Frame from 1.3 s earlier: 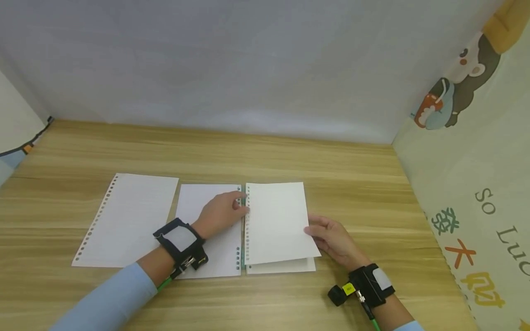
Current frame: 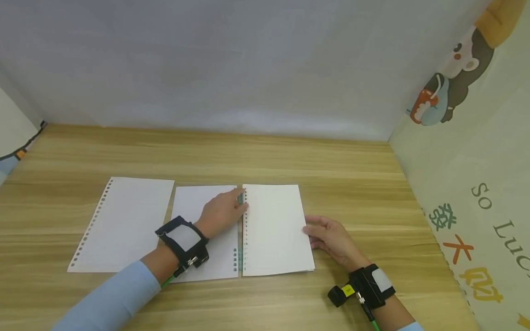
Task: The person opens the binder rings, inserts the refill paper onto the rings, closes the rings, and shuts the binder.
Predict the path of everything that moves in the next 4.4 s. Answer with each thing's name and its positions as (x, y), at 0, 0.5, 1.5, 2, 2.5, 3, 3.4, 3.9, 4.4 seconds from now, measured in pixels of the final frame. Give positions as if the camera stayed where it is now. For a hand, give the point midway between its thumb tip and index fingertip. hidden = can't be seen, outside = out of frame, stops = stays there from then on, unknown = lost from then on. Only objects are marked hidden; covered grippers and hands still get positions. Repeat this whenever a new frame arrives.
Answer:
left hand: (243, 196) (243, 197) (242, 194) (243, 196) (241, 208) (245, 249) (245, 249) (243, 255) (221, 238)
right hand: (299, 220) (299, 222) (248, 195) (244, 197) (249, 209) (253, 249) (252, 250) (248, 251) (243, 246)

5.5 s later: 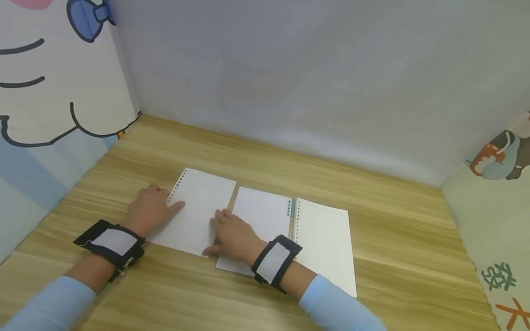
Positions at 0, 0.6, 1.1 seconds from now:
white hole-punched refill sheet: (192, 211) (196, 197) (213, 185)
left hand: (177, 198) (177, 181) (188, 173)
right hand: (208, 231) (220, 206) (243, 192)

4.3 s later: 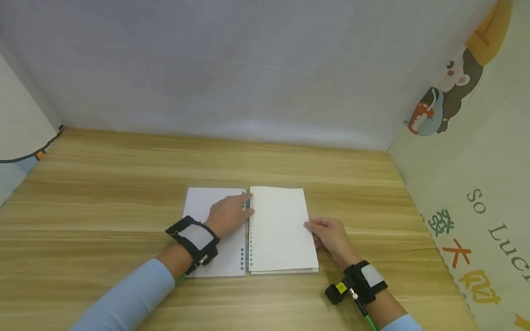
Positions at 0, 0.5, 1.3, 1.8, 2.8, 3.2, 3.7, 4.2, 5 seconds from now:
white hole-punched refill sheet: (280, 227) (280, 230) (281, 229) (281, 229) (270, 215) (268, 214) (272, 221) (274, 220) (276, 223)
left hand: (250, 201) (250, 202) (253, 242) (252, 241) (241, 230) (240, 230) (243, 239) (243, 233) (247, 189)
right hand: (300, 221) (302, 222) (265, 249) (257, 249) (243, 234) (240, 232) (243, 242) (254, 223) (246, 190)

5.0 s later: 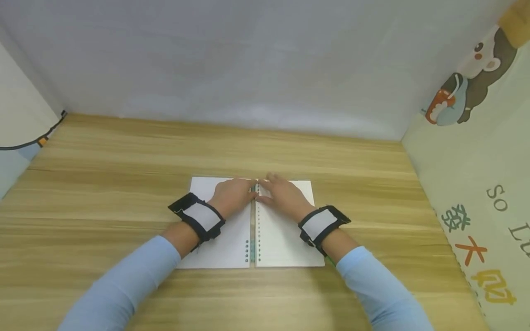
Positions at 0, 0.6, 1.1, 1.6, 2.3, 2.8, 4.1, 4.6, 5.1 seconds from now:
left hand: (255, 187) (243, 181) (243, 181) (244, 181) stops

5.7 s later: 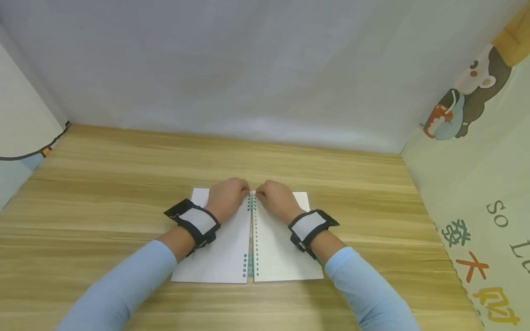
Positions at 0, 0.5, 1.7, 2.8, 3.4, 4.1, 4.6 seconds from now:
left hand: (247, 190) (248, 200) (248, 206) (241, 250) (241, 248) (246, 248) (243, 253)
right hand: (255, 192) (256, 198) (254, 205) (256, 249) (253, 248) (252, 248) (255, 252)

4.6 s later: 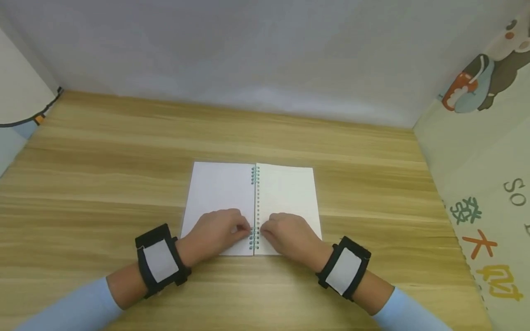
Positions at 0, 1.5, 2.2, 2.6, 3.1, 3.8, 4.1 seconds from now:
left hand: (247, 230) (248, 243) (226, 242) (207, 235) (218, 241) (239, 245) (218, 245)
right hand: (259, 229) (258, 244) (278, 188) (279, 187) unknown

